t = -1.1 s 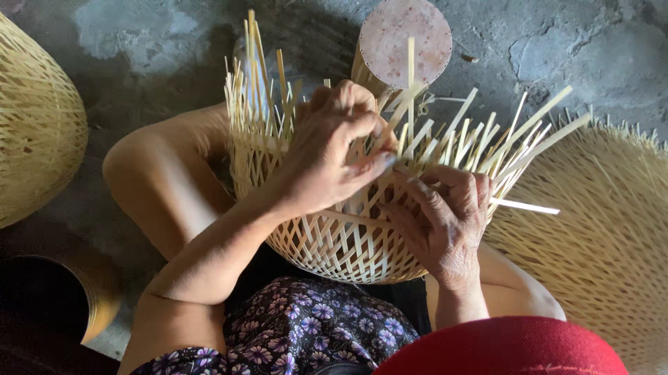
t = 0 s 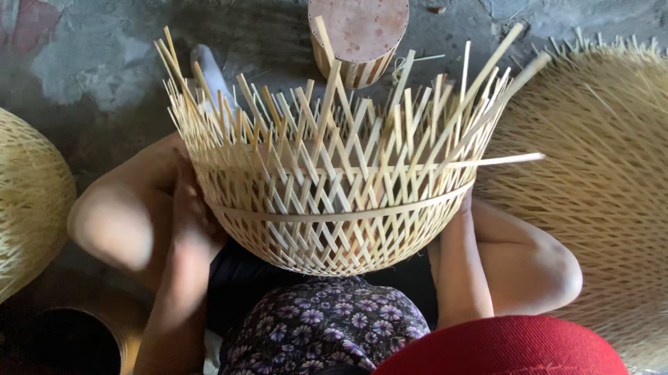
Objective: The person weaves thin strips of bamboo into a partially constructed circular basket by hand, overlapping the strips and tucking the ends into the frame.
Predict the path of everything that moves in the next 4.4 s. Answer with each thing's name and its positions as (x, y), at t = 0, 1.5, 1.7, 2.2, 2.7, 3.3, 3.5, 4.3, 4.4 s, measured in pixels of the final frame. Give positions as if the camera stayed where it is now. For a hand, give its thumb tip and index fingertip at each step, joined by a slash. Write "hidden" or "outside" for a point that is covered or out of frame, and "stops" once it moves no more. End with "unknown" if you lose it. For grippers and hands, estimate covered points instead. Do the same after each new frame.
partly woven bamboo basket: (334, 182) (319, 188) (323, 187) (320, 191) stops
long thin bamboo weaving strip: (475, 162) (441, 188) (448, 194) (453, 195) (459, 211) (458, 213) (458, 216) (456, 202) (458, 199)
left hand: (214, 176)/(201, 163) (360, 225)/(347, 181) (362, 225)/(355, 181) (359, 200)/(364, 180) (356, 204)/(368, 181) (356, 202)/(365, 184) (358, 203)/(365, 183) (358, 200)/(365, 178) (358, 200)/(366, 176)
right hand: (470, 155)/(451, 143) (435, 189)/(434, 188) (418, 192)/(424, 180) (397, 169)/(406, 155) (380, 172)/(408, 153) (374, 174)/(394, 157) (390, 171)/(410, 146) (406, 219)/(418, 219) (404, 230)/(416, 223)

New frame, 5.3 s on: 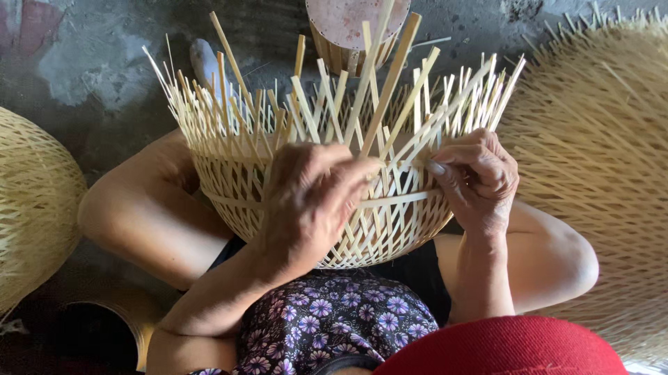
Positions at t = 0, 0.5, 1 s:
left hand: (374, 183)/(376, 160) (370, 169)/(362, 166) (380, 179)/(372, 176)

